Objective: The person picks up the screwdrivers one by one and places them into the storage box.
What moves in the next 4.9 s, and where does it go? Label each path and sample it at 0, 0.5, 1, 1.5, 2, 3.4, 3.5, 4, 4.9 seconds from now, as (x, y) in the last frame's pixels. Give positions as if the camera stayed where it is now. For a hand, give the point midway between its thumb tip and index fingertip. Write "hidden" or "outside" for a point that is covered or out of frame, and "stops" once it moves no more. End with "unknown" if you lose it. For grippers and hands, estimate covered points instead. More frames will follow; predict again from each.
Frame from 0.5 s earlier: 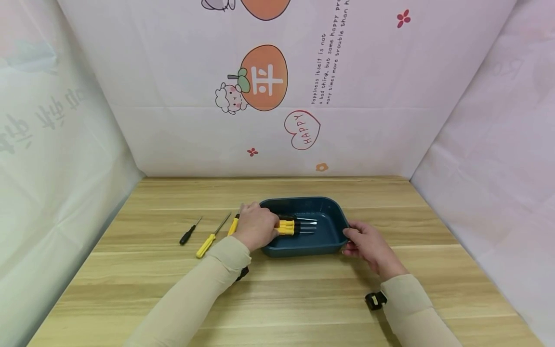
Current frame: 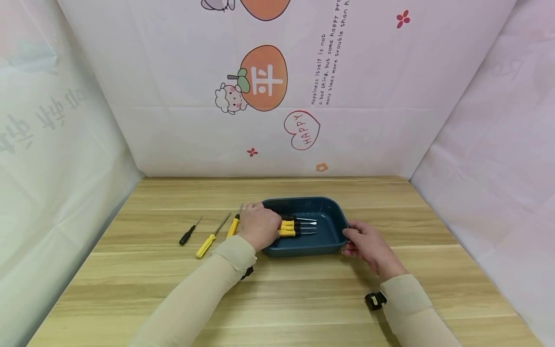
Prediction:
left hand: (282, 233) (280, 231) (279, 230) (283, 229) (284, 226) (283, 217) (283, 216) (273, 216) (253, 224)

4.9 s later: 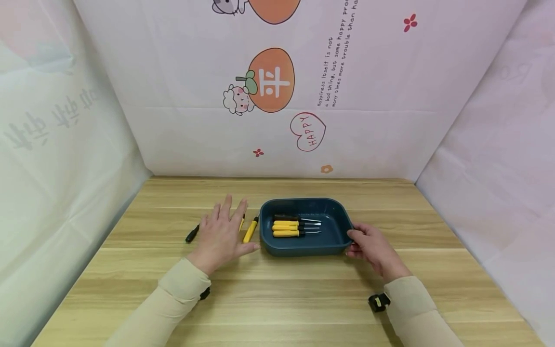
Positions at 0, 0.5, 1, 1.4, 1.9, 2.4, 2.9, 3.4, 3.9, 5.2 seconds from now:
yellow screwdriver with black collar: (253, 226) (253, 226) (253, 226) (253, 226) (253, 226) (258, 220) (258, 221) (257, 221) (253, 225) (241, 210)
left hand: (258, 223) (257, 225) (262, 224) (262, 225) (262, 229) (259, 235) (259, 231) (257, 230) (252, 233) (241, 217)

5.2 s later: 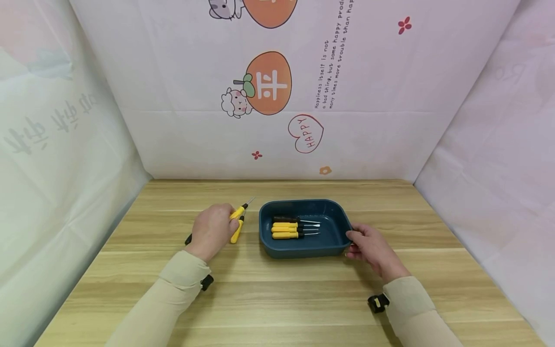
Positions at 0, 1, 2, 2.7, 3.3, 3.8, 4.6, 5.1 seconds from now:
yellow screwdriver with black collar: (239, 211) (255, 210) (281, 216) (292, 226) (294, 235) stops
left hand: (240, 219) (255, 215) (280, 222) (288, 229) (290, 236) stops

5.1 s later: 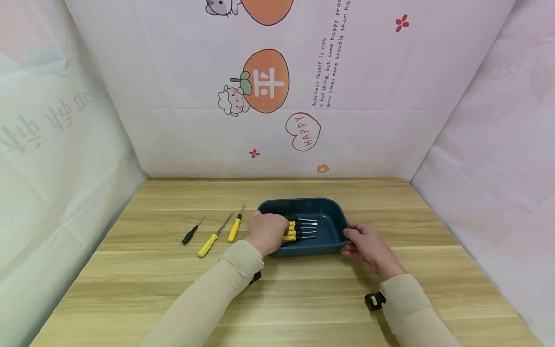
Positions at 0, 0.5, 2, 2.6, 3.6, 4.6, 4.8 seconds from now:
left hand: (288, 238) (287, 236) (287, 237) (288, 236) (295, 233) (293, 219) (289, 219)

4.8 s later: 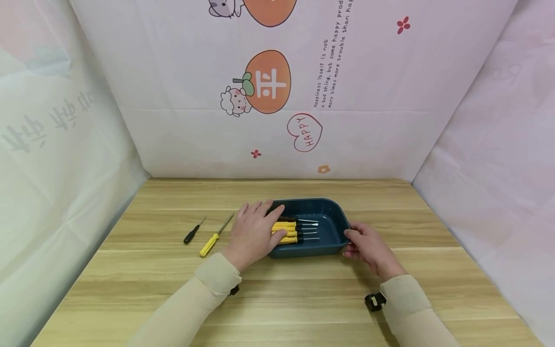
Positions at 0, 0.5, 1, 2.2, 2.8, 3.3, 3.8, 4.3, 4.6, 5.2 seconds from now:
left hand: (290, 220) (281, 218) (270, 213) (249, 209) (246, 223) (243, 229) (242, 230) (241, 232) (238, 228) (239, 219)

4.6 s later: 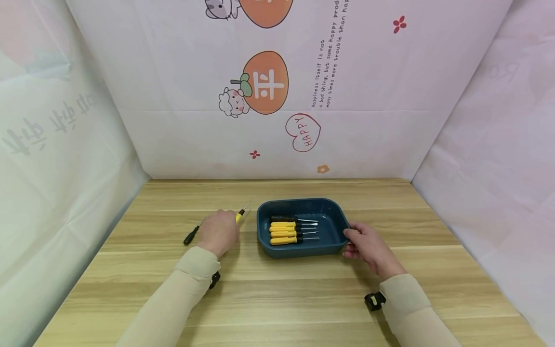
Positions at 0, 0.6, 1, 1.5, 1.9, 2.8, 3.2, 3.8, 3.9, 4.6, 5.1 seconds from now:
yellow screwdriver with black collar: (238, 217) (239, 212) (244, 210) (258, 209) (274, 212) (292, 227) (292, 231) (295, 240) stops
left hand: (237, 229) (238, 220) (246, 216) (262, 214) (276, 218) (291, 231) (293, 236) (296, 242) stops

